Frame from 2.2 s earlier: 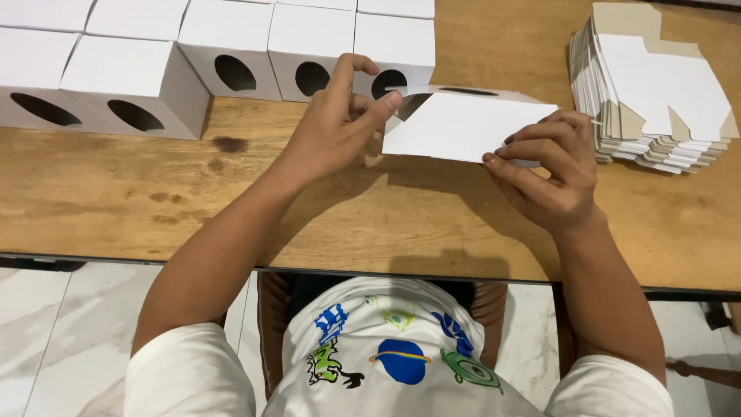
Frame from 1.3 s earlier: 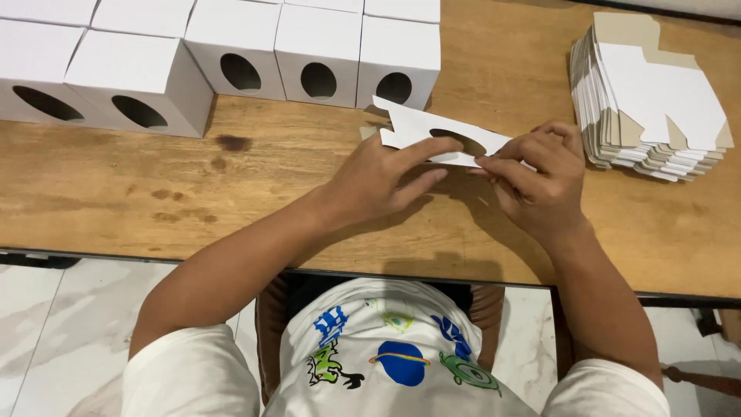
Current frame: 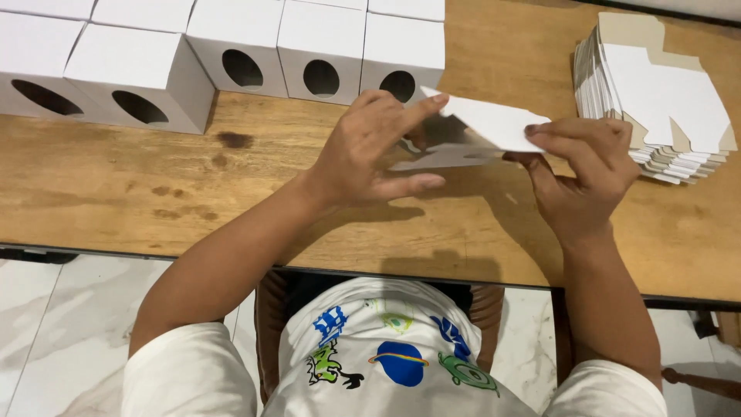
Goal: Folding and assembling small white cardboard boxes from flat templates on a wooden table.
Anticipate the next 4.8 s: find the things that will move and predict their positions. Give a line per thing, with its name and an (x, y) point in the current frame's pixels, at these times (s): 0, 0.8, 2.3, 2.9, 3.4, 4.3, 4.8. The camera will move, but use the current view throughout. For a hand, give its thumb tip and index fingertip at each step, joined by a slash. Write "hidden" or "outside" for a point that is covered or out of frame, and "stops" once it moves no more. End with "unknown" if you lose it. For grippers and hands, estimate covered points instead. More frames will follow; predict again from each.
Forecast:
white cardboard box with round window: (477, 131) (497, 140) (467, 191) (476, 186) (453, 159) (482, 132) (482, 142)
left hand: (444, 179)/(437, 103) (436, 180)/(398, 97) (432, 221)/(389, 184) (425, 165)/(397, 165) (410, 137)/(383, 127) (450, 168)/(441, 168) (448, 178)/(439, 187)
right hand: (528, 135)/(535, 141) (573, 139)/(576, 144) (523, 242)/(540, 167) (535, 218)/(556, 205) (458, 202)/(467, 186) (491, 186)/(489, 169) (485, 188)/(485, 187)

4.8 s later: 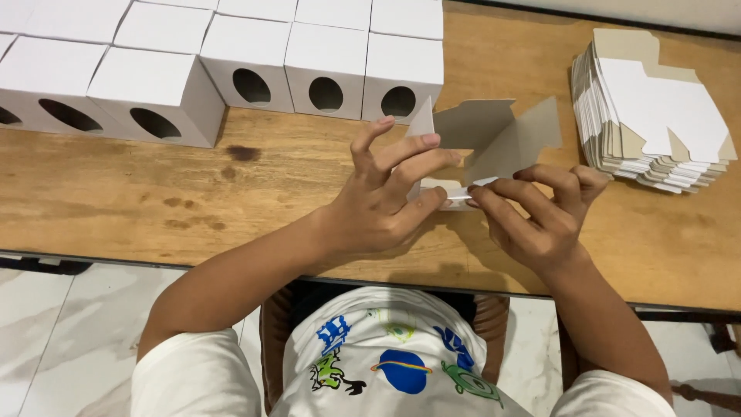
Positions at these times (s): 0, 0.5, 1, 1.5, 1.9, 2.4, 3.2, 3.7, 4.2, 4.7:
white cardboard box with round window: (477, 153) (479, 155) (488, 143) (482, 164) (512, 166) (504, 141) (473, 140) (461, 139) (466, 151) (467, 154)
left hand: (444, 188)/(436, 197) (457, 200)/(431, 198) (450, 195)/(426, 178) (433, 182)/(437, 178) (444, 187)/(443, 139) (447, 189)/(444, 134) (462, 212)/(446, 178) (463, 220)/(457, 177) (464, 227)/(468, 192) (466, 230)/(470, 200)
right hand: (481, 197)/(482, 197) (476, 199)/(470, 200) (492, 191)/(501, 188) (558, 219)/(547, 201) (585, 215)/(581, 166) (526, 225)/(564, 177) (478, 187)/(478, 171) (490, 187)/(480, 166) (484, 211)/(475, 216) (488, 209)/(481, 218)

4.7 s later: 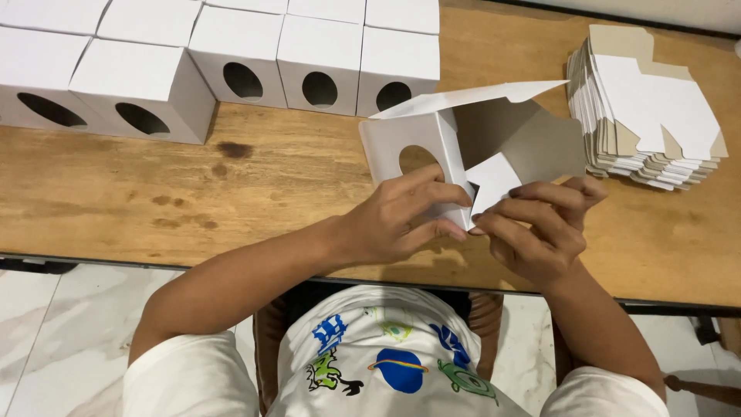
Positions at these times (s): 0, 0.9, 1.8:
white cardboard box with round window: (465, 154) (472, 147) (502, 135)
left hand: (465, 230)/(469, 200) (460, 241)/(453, 212) (432, 189)/(421, 173)
right hand: (487, 210)/(479, 218) (538, 194)/(538, 176) (586, 159)/(580, 165)

